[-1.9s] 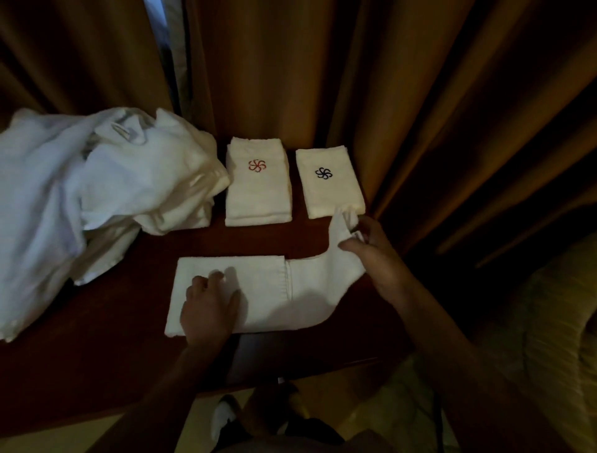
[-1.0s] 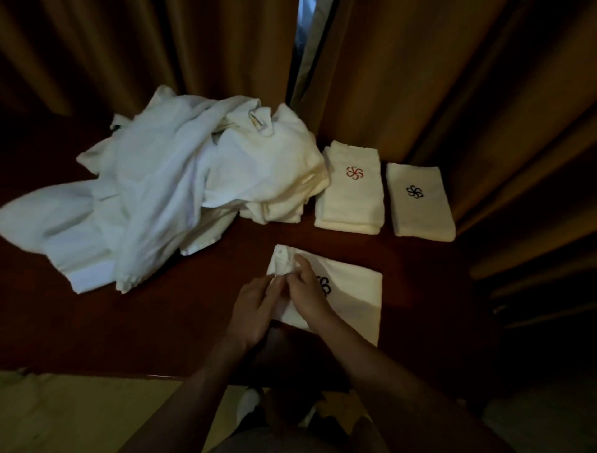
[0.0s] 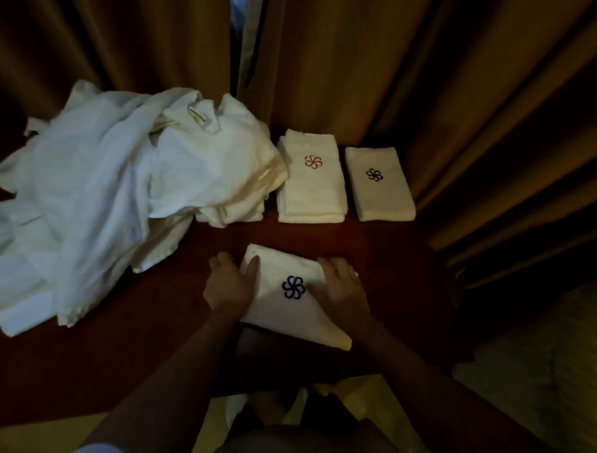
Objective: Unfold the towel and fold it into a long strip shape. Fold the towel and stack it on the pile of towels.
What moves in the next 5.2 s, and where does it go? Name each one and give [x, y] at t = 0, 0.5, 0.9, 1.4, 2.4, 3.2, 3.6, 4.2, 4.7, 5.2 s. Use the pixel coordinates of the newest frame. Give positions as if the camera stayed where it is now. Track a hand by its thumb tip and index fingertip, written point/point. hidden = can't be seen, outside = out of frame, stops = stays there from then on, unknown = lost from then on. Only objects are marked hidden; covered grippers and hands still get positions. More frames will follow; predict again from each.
white towel with blue flower logo: [298, 297] [337, 304] [371, 286] [408, 212] [382, 182] [385, 180] [382, 181] [395, 174] [386, 170] [386, 170]
white towel with red flower logo: [98, 191] [98, 191] [98, 191] [98, 191] [98, 191] [98, 191] [98, 191] [98, 191] [98, 191] [93, 154]
left hand: [254, 257]/[234, 264] [292, 256]/[274, 272] [355, 257]/[326, 255] [396, 189]/[385, 183] [373, 151]/[357, 154] [374, 152]/[353, 141] [371, 153]/[358, 137] [371, 162]/[361, 169] [239, 154]/[224, 148] [167, 150]/[125, 115]
right hand: [306, 280]/[320, 262] [327, 277]/[345, 261] [371, 260]/[376, 258] [421, 189]/[425, 186] [397, 160]/[400, 166] [400, 165]/[408, 152] [397, 162]/[397, 151] [381, 159]/[377, 155] [265, 150]/[265, 135] [187, 132]/[202, 106]

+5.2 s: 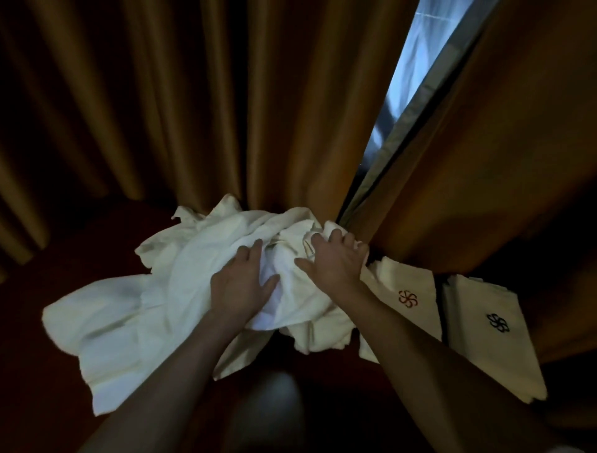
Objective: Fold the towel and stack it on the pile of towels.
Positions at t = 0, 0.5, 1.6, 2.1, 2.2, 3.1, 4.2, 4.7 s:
white towel with red flower logo: [219, 262] [226, 266] [306, 281] outside outside outside outside outside
left hand: [278, 271]/[255, 235] [255, 238]/[243, 225] [247, 214]/[243, 220] [346, 436]/[320, 379] outside/[313, 416] outside outside/[306, 433] [346, 406]/[350, 362]
right hand: [298, 256]/[316, 234] [322, 192]/[324, 199] [370, 173]/[368, 146] outside outside outside outside outside/[491, 424]

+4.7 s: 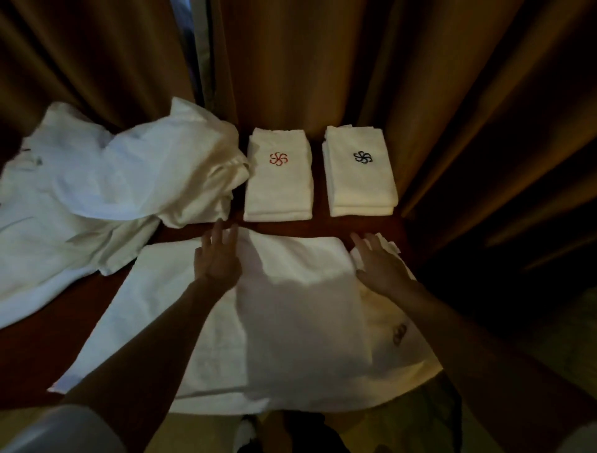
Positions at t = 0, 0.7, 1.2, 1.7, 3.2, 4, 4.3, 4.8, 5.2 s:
white towel with red flower logo: [266, 322] [283, 281] [277, 287] [270, 291] [269, 299] [264, 305] [268, 311] [278, 311] [276, 316]
left hand: [235, 258]/[232, 225] [210, 254]/[200, 238] [204, 276]/[175, 259] [179, 293]/[173, 275] [322, 316]/[308, 309] [325, 323]/[301, 307] [360, 316]/[330, 287] [364, 304]/[356, 270] [328, 300]/[315, 281]
right hand: [353, 269]/[354, 233] [408, 227]/[417, 221] [392, 265]/[423, 251] [372, 277]/[375, 250] [397, 352]/[399, 344] [407, 322]/[420, 328] [430, 338]/[428, 348] [424, 297]/[436, 293] [407, 285]/[428, 268]

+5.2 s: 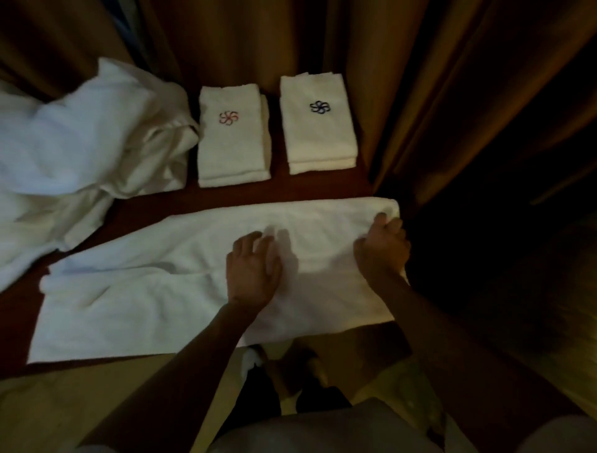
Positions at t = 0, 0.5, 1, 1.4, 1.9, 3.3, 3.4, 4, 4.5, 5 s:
white towel with red flower logo: [229, 280] [243, 282] [233, 279] [225, 283] [220, 280] [217, 283] [216, 283] [213, 283] [224, 281] [212, 283]
left hand: [279, 260]/[269, 243] [107, 268]/[90, 272] [85, 262]/[82, 280] [95, 252]/[99, 268] [85, 247]/[100, 251] [80, 251]/[87, 258] [73, 250]/[79, 261] [97, 264]/[70, 248] [137, 273]/[131, 252] [251, 272]/[235, 240]
right hand: [364, 240]/[385, 220] [285, 258]/[294, 232] [198, 295]/[211, 275] [199, 301]/[203, 274] [196, 300]/[198, 272] [218, 263]/[225, 264] [216, 264]/[222, 266] [226, 286]/[231, 264] [266, 267]/[274, 247] [354, 238]/[370, 232]

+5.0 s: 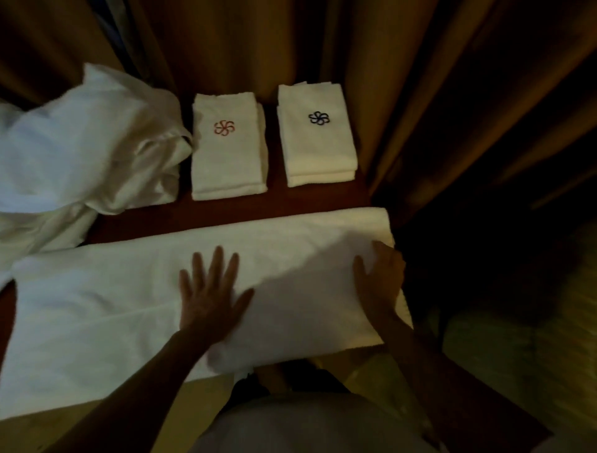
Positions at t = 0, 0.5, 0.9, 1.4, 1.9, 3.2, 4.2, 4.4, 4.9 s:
white towel with red flower logo: [210, 304] [206, 304] [205, 306] [205, 307] [207, 306] [233, 298] [221, 303] [220, 303] [227, 303]
left hand: [251, 291]/[233, 256] [272, 280]/[267, 265] [272, 287]/[275, 268] [276, 279]/[275, 271] [288, 287]/[277, 273] [178, 290]/[169, 264] [46, 265]/[49, 271] [42, 262]/[49, 267] [44, 268]/[41, 282]
right hand: [357, 255]/[372, 247] [365, 249]/[375, 242] [370, 259]/[377, 246] [368, 269]/[372, 251] [323, 246]/[327, 227] [201, 272]/[212, 248] [215, 277]/[228, 250] [215, 277]/[230, 249] [219, 277]/[235, 250]

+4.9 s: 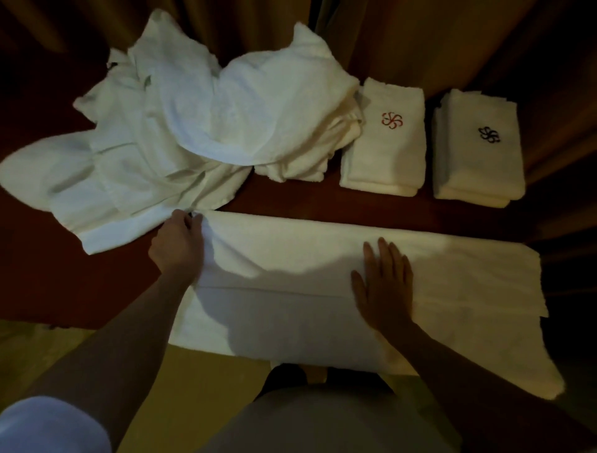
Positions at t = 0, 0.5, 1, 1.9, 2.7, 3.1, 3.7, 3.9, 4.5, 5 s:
white towel with red flower logo: [364, 299] [364, 300] [362, 301] [362, 302] [366, 300] [348, 295] [346, 296] [345, 295] [351, 298] [357, 298]
left hand: [197, 214]/[187, 225] [191, 217]/[191, 226] [221, 235]/[207, 221] [293, 257]/[286, 236] [261, 257]/[248, 233] [281, 256]/[266, 227] [425, 289]/[422, 272] [417, 297]/[421, 274] [407, 301]/[420, 277] [433, 294]/[430, 281]
right hand: [356, 270]/[371, 246] [362, 276]/[375, 250] [343, 258]/[354, 235] [302, 259]/[306, 234] [300, 262]/[305, 236] [386, 263]/[399, 243] [497, 289]/[490, 267] [512, 291]/[510, 281] [525, 292]/[524, 291] [455, 282]/[449, 258]

